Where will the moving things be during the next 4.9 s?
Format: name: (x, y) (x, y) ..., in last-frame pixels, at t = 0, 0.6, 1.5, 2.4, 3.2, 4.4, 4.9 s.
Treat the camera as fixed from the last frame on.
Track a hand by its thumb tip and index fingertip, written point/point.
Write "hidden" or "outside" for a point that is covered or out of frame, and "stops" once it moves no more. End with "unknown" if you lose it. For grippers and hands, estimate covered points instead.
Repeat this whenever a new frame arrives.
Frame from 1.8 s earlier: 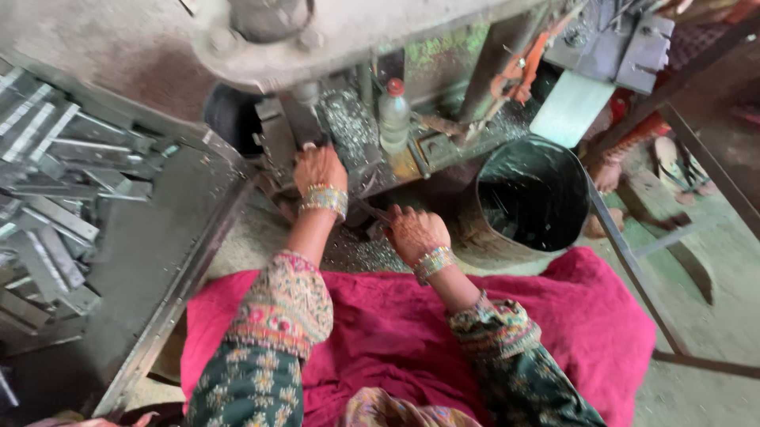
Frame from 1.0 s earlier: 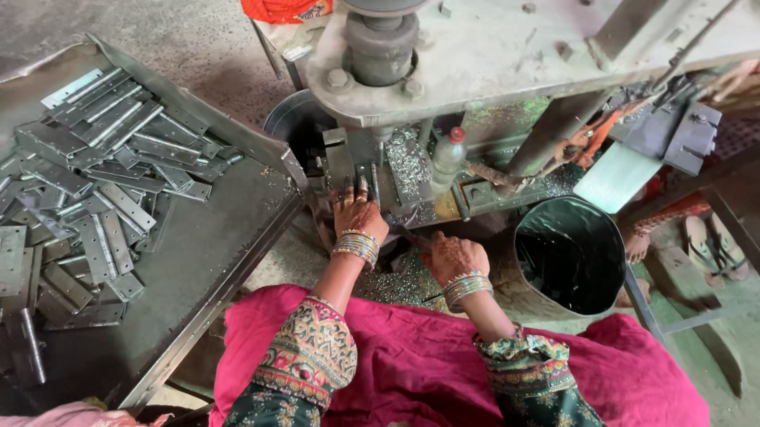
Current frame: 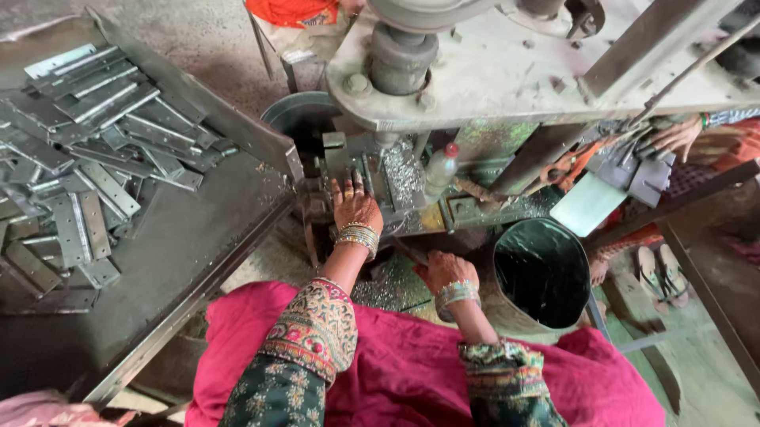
metal machine lever handle: (410, 253) (411, 269) (412, 273) (452, 273) (435, 272) (425, 253) (425, 265)
steel hinge: (361, 177) (364, 173) (363, 167) (369, 160) stops
steel hinge: hidden hidden hidden (115, 244) (223, 213) (374, 198) (376, 201)
left hand: (370, 207)/(365, 189) (371, 198)/(367, 192) (365, 194)/(360, 192) (161, 238)/(131, 233) (217, 228)/(215, 215) (386, 224)/(382, 210) (385, 215)/(379, 211)
right hand: (415, 277)/(435, 274) (415, 291)/(433, 293) (416, 293)/(434, 291) (448, 277)/(460, 254) (441, 292)/(459, 281) (435, 274)/(451, 270) (433, 281)/(448, 277)

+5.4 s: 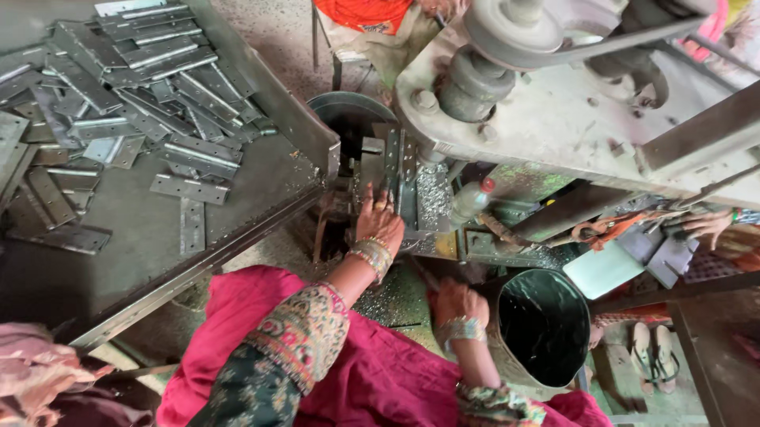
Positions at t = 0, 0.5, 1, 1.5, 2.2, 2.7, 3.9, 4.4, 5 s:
metal machine lever handle: (426, 276) (420, 286) (421, 293) (416, 289) (418, 288) (421, 287) (423, 290) (420, 280) (427, 280)
steel hinge: (397, 199) (395, 186) (399, 171) (395, 158) (408, 169) (408, 169) hidden hidden hidden
steel hinge: hidden hidden hidden hidden (419, 214) (404, 218) (402, 185) (401, 176) (407, 172)
left hand: (395, 218)/(394, 206) (395, 218)/(393, 205) (400, 206)/(398, 193) (392, 188)/(391, 178) (410, 220)/(412, 210) (385, 244)/(387, 227) (397, 221)/(396, 212) (400, 202)/(398, 192) (402, 199)/(395, 188)
right hand: (427, 292)/(446, 291) (421, 303)/(440, 304) (422, 311)/(440, 311) (416, 310)/(433, 312) (421, 314)/(438, 305) (425, 307)/(439, 298) (427, 309)/(442, 307) (423, 297)/(440, 297) (428, 302)/(444, 300)

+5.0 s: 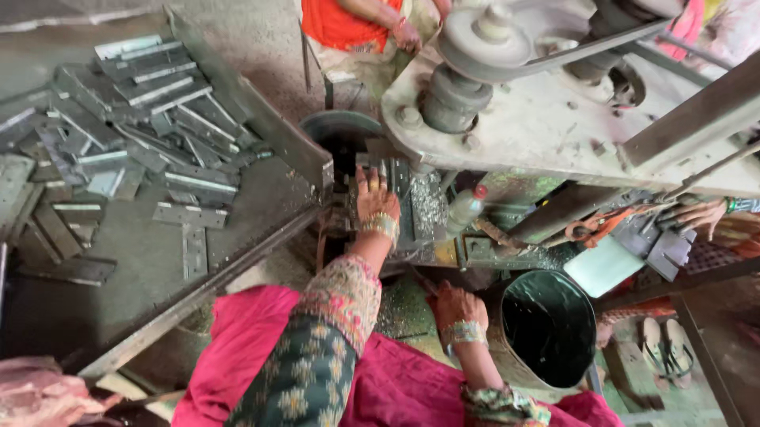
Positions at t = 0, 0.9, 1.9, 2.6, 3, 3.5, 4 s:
metal machine lever handle: (424, 282) (431, 292) (442, 293) (431, 294) stops
steel hinge: (393, 178) (392, 196) stops
small stack of steel hinges: hidden hidden (181, 216) (283, 225) (448, 279) (431, 266) (398, 239)
left hand: (393, 205)/(386, 195) (294, 209)/(281, 200) (212, 225)/(186, 221) (285, 234)/(281, 216) (447, 292)/(448, 281) (421, 286)/(422, 250) (405, 256)/(403, 242)
right hand: (426, 303)/(443, 300) (436, 317)/(450, 300) (431, 310)/(442, 292) (434, 299)/(442, 276) (436, 311)/(445, 283) (444, 291)/(437, 269) (436, 301)/(447, 281)

